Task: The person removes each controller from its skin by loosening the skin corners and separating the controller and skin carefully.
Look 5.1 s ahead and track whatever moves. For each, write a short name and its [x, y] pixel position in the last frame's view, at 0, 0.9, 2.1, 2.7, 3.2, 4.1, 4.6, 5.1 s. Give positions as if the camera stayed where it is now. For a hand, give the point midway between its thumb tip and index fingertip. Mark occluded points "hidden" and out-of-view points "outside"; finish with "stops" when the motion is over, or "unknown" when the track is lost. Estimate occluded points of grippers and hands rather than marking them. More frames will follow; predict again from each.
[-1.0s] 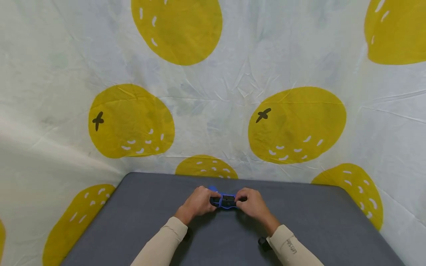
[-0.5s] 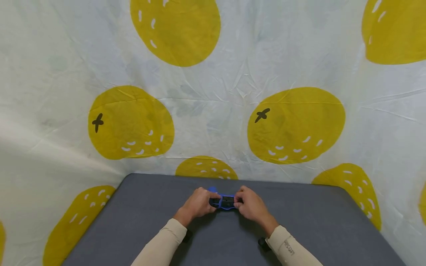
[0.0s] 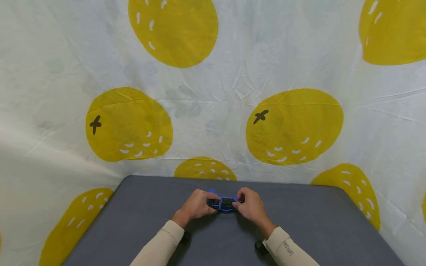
right hand: [240, 204] [240, 206] [239, 205] [238, 209] [242, 206] [244, 205] [251, 206] [250, 206]

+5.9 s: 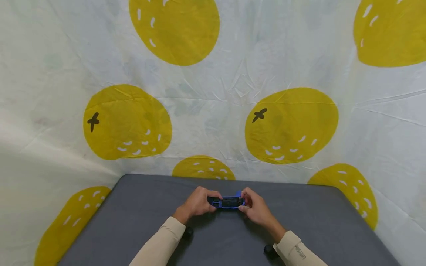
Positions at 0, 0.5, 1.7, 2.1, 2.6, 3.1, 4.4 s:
right hand: [245, 205] [247, 210] [236, 206] stops

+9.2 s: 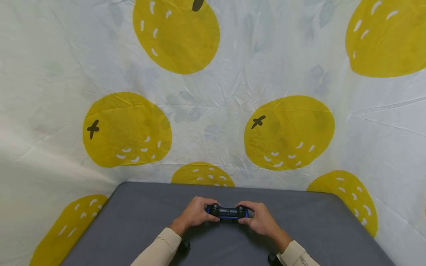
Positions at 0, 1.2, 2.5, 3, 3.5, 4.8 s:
right hand: [241, 215] [245, 213] [246, 208] [246, 209] [247, 208] [247, 205]

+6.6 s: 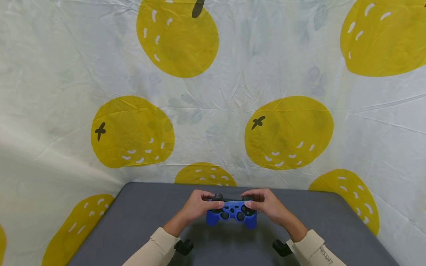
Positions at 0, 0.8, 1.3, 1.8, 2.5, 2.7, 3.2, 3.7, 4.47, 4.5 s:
right hand: [248, 200] [247, 196] [245, 203] [247, 204] [247, 205] [247, 206] [246, 207] [245, 211] stops

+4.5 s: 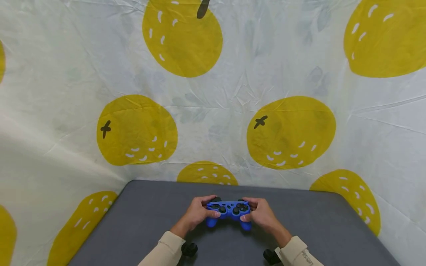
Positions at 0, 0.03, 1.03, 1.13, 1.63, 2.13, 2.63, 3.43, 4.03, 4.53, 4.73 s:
right hand: [246, 211] [245, 211] [241, 212] [241, 212] [242, 212] [243, 213] [243, 213] [242, 216] [241, 215] [240, 213] [235, 209]

